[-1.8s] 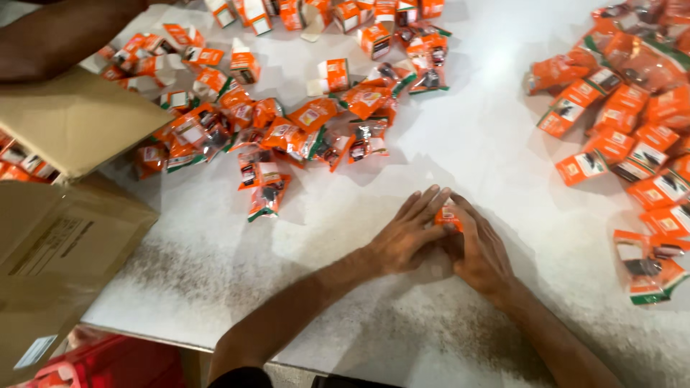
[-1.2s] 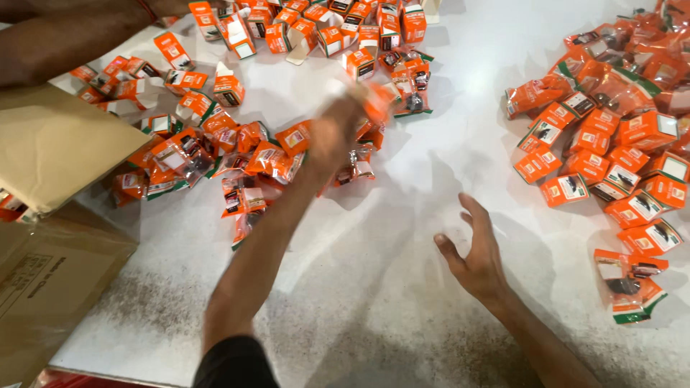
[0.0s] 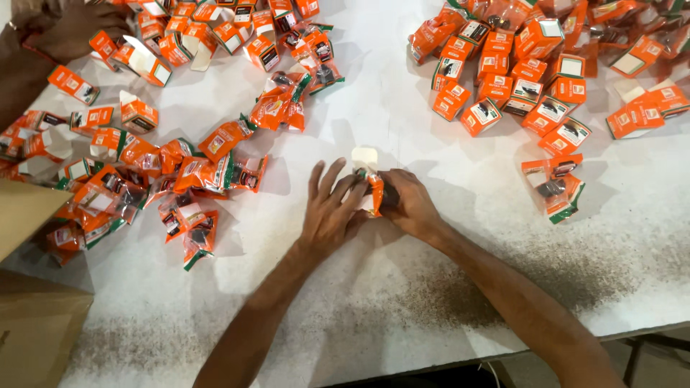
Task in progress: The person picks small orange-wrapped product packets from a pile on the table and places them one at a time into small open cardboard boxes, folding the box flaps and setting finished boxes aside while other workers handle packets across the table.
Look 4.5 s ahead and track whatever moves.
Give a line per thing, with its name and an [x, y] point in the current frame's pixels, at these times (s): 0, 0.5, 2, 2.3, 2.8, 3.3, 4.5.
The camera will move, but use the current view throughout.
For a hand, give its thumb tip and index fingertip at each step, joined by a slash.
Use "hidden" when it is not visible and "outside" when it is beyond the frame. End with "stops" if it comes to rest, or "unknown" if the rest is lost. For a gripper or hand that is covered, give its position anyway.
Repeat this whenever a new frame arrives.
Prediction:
small orange cardboard box: [376, 190] [375, 191] [371, 193] [371, 194] [377, 130] [482, 118] [471, 128]
left hand: [373, 209]/[366, 181] [363, 185]/[355, 175] [365, 207]/[366, 188] [361, 205]/[359, 200] [332, 204]/[327, 184] [324, 203]/[317, 187] [321, 210]/[322, 192]
right hand: [378, 208]/[375, 175] [370, 208]/[371, 174] [376, 206]/[380, 182] [367, 209]/[370, 183] [373, 140]/[378, 109] [466, 128]/[483, 94] unknown

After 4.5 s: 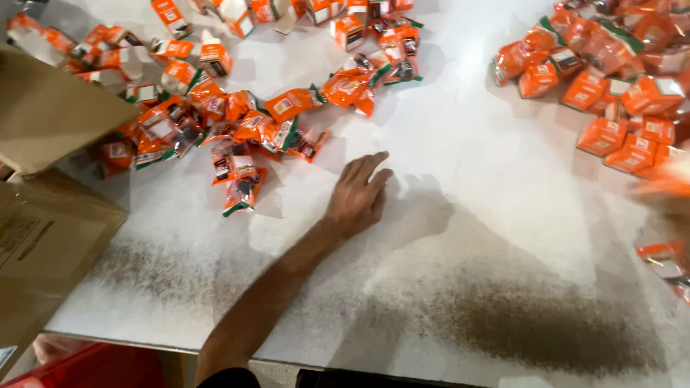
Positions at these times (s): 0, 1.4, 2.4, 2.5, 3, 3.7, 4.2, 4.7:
small orange cardboard box: hidden [417, 203] [409, 201] [419, 205] [421, 204] [427, 206] [431, 201] [560, 101]
left hand: [373, 188]/[382, 167] [410, 206]/[412, 189] [409, 196]/[408, 187] [410, 202]/[418, 181] [415, 217]/[417, 205] [411, 231]/[413, 223] [411, 233]/[421, 211] [198, 8]/outside

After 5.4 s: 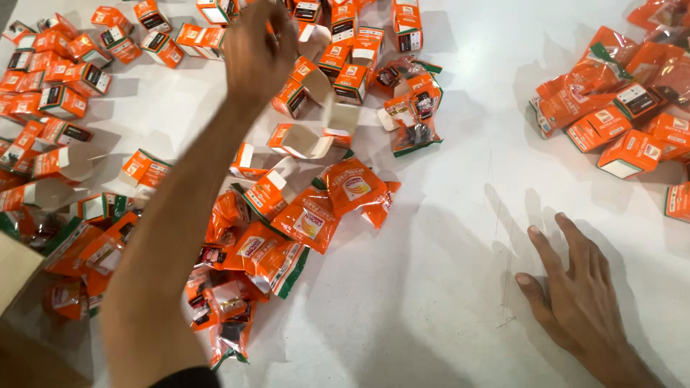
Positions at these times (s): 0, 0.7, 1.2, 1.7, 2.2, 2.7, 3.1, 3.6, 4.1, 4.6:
small orange cardboard box: hidden [368, 179] [392, 175] [392, 175] [442, 214] [498, 257] [462, 300] [472, 328] [453, 313] [454, 316]
orange and green plastic packet: [358, 189] [358, 189] [358, 189] [358, 189] [358, 189] [393, 282] [428, 387] [505, 372] [465, 330] hidden
small orange cardboard box: [408, 27] [408, 27] [420, 15] [379, 113] stops
left hand: [295, 35]/[288, 31] [369, 133]/[359, 93] [443, 69]/[435, 31] [356, 137]/[358, 90] [367, 306]/[363, 282] [384, 281]/[390, 263] [408, 345]/[403, 360] [452, 343]/[462, 322] [444, 303]/[435, 280] [444, 301]/[446, 292]
right hand: [521, 277]/[536, 230] [510, 273]/[521, 227] [513, 274]/[528, 226] [504, 254]/[527, 208] [359, 214]/[355, 183] [532, 261]/[495, 244] [458, 324]/[468, 288] [446, 330]/[459, 290] [451, 340]/[468, 292] [454, 336]/[463, 318]

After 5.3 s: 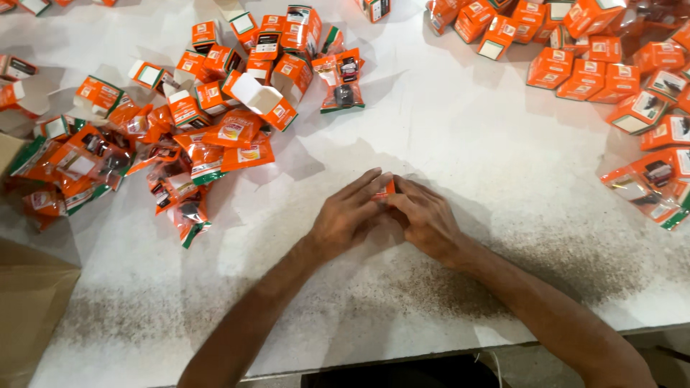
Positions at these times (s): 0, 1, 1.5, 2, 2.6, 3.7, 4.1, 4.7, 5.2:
small orange cardboard box: [387, 192] [504, 81] stops
small orange cardboard box: [266, 102] [398, 171] [401, 182] [388, 177] [380, 175] [394, 174] [389, 172] [521, 77] [521, 77]
orange and green plastic packet: [341, 82] [336, 77] [388, 176] [386, 179] [377, 179] hidden hidden hidden hidden
small orange cardboard box: [266, 43] [266, 43] [266, 43] [266, 43] [266, 43] [266, 43] [266, 43] [239, 26] [408, 160]
orange and green plastic packet: [332, 41] [332, 41] [332, 41] [332, 41] [332, 41] [332, 41] [332, 41] [332, 41] [371, 53]
left hand: [381, 216]/[384, 199] [340, 116]/[363, 101] [378, 197]/[384, 182] [385, 172]/[372, 150] [371, 166]/[377, 171] [390, 192]/[384, 185] [379, 208]/[391, 185] [235, 57]/[225, 38] [342, 83]/[361, 47]
right hand: [392, 213]/[390, 200] [390, 192]/[401, 155] [387, 203]/[394, 170] [385, 203]/[393, 164] [387, 204]/[386, 164] [399, 192]/[396, 172] [399, 192]/[400, 184] [393, 179]/[412, 136] [398, 176]/[421, 128]

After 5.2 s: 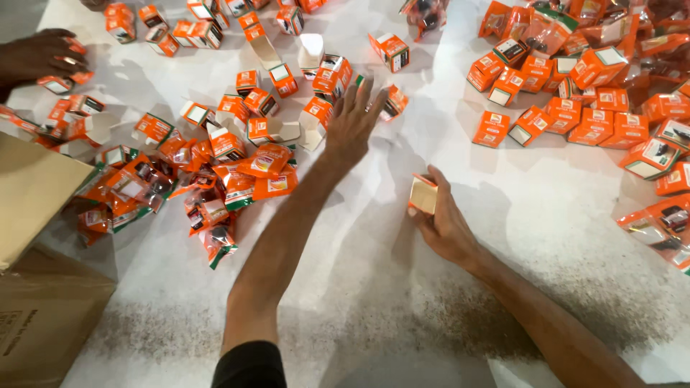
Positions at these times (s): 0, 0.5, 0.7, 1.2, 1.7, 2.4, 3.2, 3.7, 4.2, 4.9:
small orange cardboard box: [424, 196] [409, 202] [419, 213] [412, 209] [408, 207] [397, 203] [407, 214] [411, 213] [409, 214] [510, 105]
orange and green plastic packet: [391, 102] [371, 156] [406, 205] [402, 203] [400, 201] [394, 204] hidden hidden hidden hidden
left hand: [364, 125]/[383, 96] [365, 173]/[369, 154] [393, 224]/[400, 216] [386, 211]/[387, 194] [400, 211]/[400, 193] [396, 194]/[394, 193] [397, 225]/[407, 202] [398, 226]/[402, 213] [393, 230]/[401, 223] [354, 106]/[350, 76]
right hand: [414, 210]/[436, 167] [408, 220]/[415, 187] [402, 226]/[405, 193] [399, 227]/[407, 190] [404, 227]/[410, 190] [403, 224]/[406, 192] [404, 227]/[417, 197] [405, 229]/[416, 192] [403, 230]/[408, 194] [414, 211]/[429, 169]

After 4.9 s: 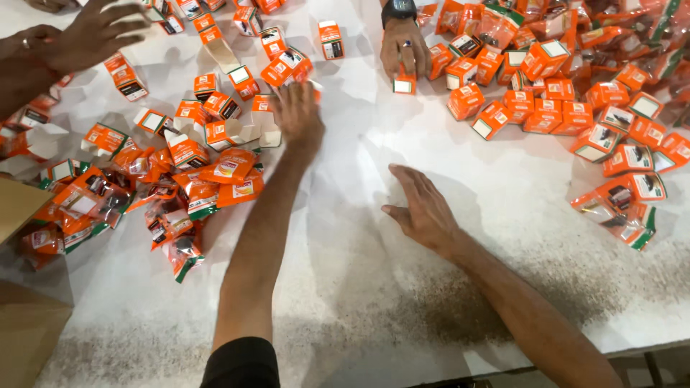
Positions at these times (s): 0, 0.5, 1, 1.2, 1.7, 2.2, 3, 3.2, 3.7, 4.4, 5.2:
small orange cardboard box: [305, 95] [378, 202] [376, 204] [374, 203] [382, 196] [384, 195] [381, 186] [381, 189] [383, 190] [381, 191] [375, 198]
orange and green plastic packet: [229, 167] [251, 161] [273, 154] [282, 152] [376, 199] [372, 190] [383, 197] [384, 199] [382, 199] [380, 189] [376, 196]
left hand: [318, 107]/[311, 78] [280, 156]/[260, 141] [246, 148]/[237, 131] [288, 168]/[288, 154] [372, 217]/[374, 190] [389, 201]/[377, 184] [392, 209]/[381, 180] [389, 210]/[381, 180] [389, 214]/[379, 186] [384, 193]/[376, 177] [377, 193]/[372, 184]
right hand: [383, 209]/[394, 167] [372, 220]/[382, 180] [376, 220]/[378, 190] [374, 225]/[378, 194] [384, 221]/[380, 191] [388, 216]/[384, 185] [387, 211]/[383, 181] [389, 211]/[386, 184] [388, 216]/[384, 179] [375, 213]/[374, 173] [374, 220]/[381, 174]

